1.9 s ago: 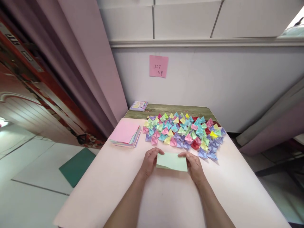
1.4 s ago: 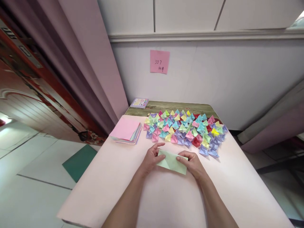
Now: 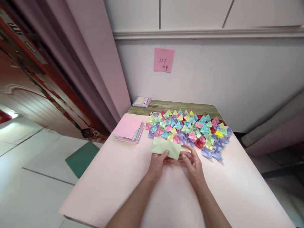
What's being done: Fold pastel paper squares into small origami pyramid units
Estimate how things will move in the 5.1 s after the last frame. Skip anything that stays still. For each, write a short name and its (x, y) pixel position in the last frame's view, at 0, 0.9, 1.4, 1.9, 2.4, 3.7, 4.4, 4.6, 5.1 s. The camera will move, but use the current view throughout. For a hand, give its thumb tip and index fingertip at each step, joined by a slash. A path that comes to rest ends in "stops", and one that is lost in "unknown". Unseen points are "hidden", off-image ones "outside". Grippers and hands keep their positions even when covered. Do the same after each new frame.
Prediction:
light green origami paper: (166, 149) (169, 149) (169, 149) (170, 149) (176, 154) (172, 163) (171, 154) (172, 153) (173, 156)
left hand: (171, 151)/(172, 150) (170, 152)/(173, 156) (175, 156)/(175, 155) (175, 155)/(173, 152) (174, 156)/(172, 157) (171, 155)/(173, 157) (167, 150)/(166, 151) (168, 151)/(167, 152) (171, 153)/(172, 152)
right hand: (182, 155)/(183, 146) (179, 160)/(179, 160) (180, 156)/(182, 158) (179, 157)/(180, 160) (173, 164)/(173, 163) (182, 158)/(179, 156) (174, 162)/(174, 156) (176, 160)/(176, 162) (181, 160)/(177, 155)

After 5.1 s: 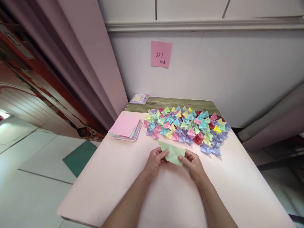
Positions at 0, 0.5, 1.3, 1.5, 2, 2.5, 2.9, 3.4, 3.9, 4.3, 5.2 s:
light green origami paper: (172, 153) (172, 151) (177, 151) (175, 151) (172, 151) (175, 158) (172, 167) (171, 166) (176, 159) stops
left hand: (170, 151)/(171, 150) (169, 151)/(171, 149) (174, 155)/(175, 153) (174, 155)/(174, 153) (175, 155)/(174, 156) (176, 161)/(173, 164) (172, 154)/(167, 162) (168, 150)/(169, 158) (172, 153)/(172, 157) stops
right hand: (179, 157)/(176, 152) (180, 156)/(178, 153) (178, 155)/(177, 152) (178, 154)/(177, 155) (180, 153)/(180, 155) (176, 158)/(177, 160) (173, 165)/(177, 168) (173, 163)/(178, 167) (182, 155)/(177, 156) (179, 158)/(176, 158) (179, 156)/(177, 157)

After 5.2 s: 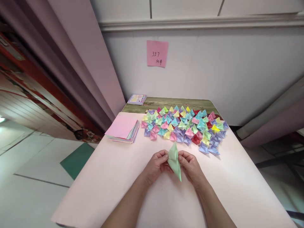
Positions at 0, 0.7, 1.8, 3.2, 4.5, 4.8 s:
light green origami paper: (174, 161) (173, 158) (179, 162) (175, 159) (170, 151) (169, 150)
left hand: (170, 155)/(171, 159) (169, 153)/(169, 157) (173, 163)/(178, 155) (176, 161)/(175, 160) (171, 155)/(171, 153) (168, 152)/(167, 157)
right hand: (177, 157)/(175, 158) (176, 158)/(173, 157) (175, 159)/(175, 151) (177, 154)/(178, 159) (176, 156)/(177, 144) (176, 158)/(175, 150)

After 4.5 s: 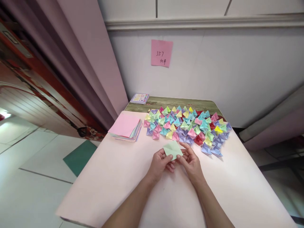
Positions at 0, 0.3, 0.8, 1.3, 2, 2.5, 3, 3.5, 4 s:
left hand: (174, 154)/(173, 152) (171, 152)/(169, 156) (170, 151)/(170, 158) (172, 153)/(171, 159) (176, 159)/(175, 156) (176, 158)/(175, 158) (175, 155)/(170, 147) (174, 155)/(170, 149) (176, 156)/(174, 159)
right hand: (179, 156)/(180, 143) (178, 158)/(178, 149) (178, 159)/(178, 151) (179, 160)/(177, 156) (178, 161)/(178, 157) (179, 159)/(180, 158) (179, 155)/(182, 158) (178, 154)/(185, 152) (180, 153)/(183, 144)

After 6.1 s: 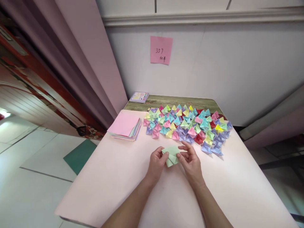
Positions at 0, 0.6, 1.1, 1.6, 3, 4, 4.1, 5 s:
light green origami paper: (172, 156) (174, 159) (173, 160) (173, 161) (172, 151) (180, 154) (180, 155) (178, 158)
left hand: (171, 153)/(168, 156) (174, 155)/(172, 158) (173, 155)/(171, 159) (174, 156)/(172, 159) (168, 149)/(168, 152) (181, 161)/(180, 163) (180, 160)/(181, 163) (177, 157)/(175, 158)
right hand: (178, 154)/(180, 143) (178, 156)/(179, 146) (178, 157)/(177, 147) (178, 157)/(176, 154) (172, 158)/(173, 152) (179, 154)/(179, 155) (178, 154)/(178, 155) (175, 158)/(176, 158)

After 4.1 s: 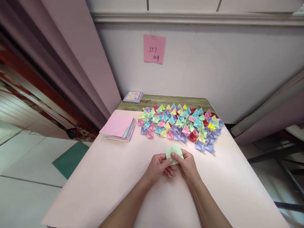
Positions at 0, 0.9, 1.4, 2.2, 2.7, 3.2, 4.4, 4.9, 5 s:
light green origami paper: (174, 154) (172, 158) (171, 158) (171, 152) (172, 147) (168, 147) (164, 150) (169, 146) (169, 146)
left hand: (174, 159)/(175, 163) (171, 157)/(170, 157) (169, 156)/(166, 157) (168, 150)/(165, 151) (173, 150)/(170, 146) (171, 149)/(168, 150) (166, 150)/(166, 149) (166, 150)/(164, 143) (167, 151)/(162, 138)
right hand: (172, 154)/(173, 154) (169, 158)/(171, 157) (167, 160)/(170, 159) (169, 158)/(168, 153) (172, 153)/(170, 149) (168, 154)/(171, 162) (171, 153)/(172, 154) (176, 150)/(177, 150) (177, 151)/(178, 150)

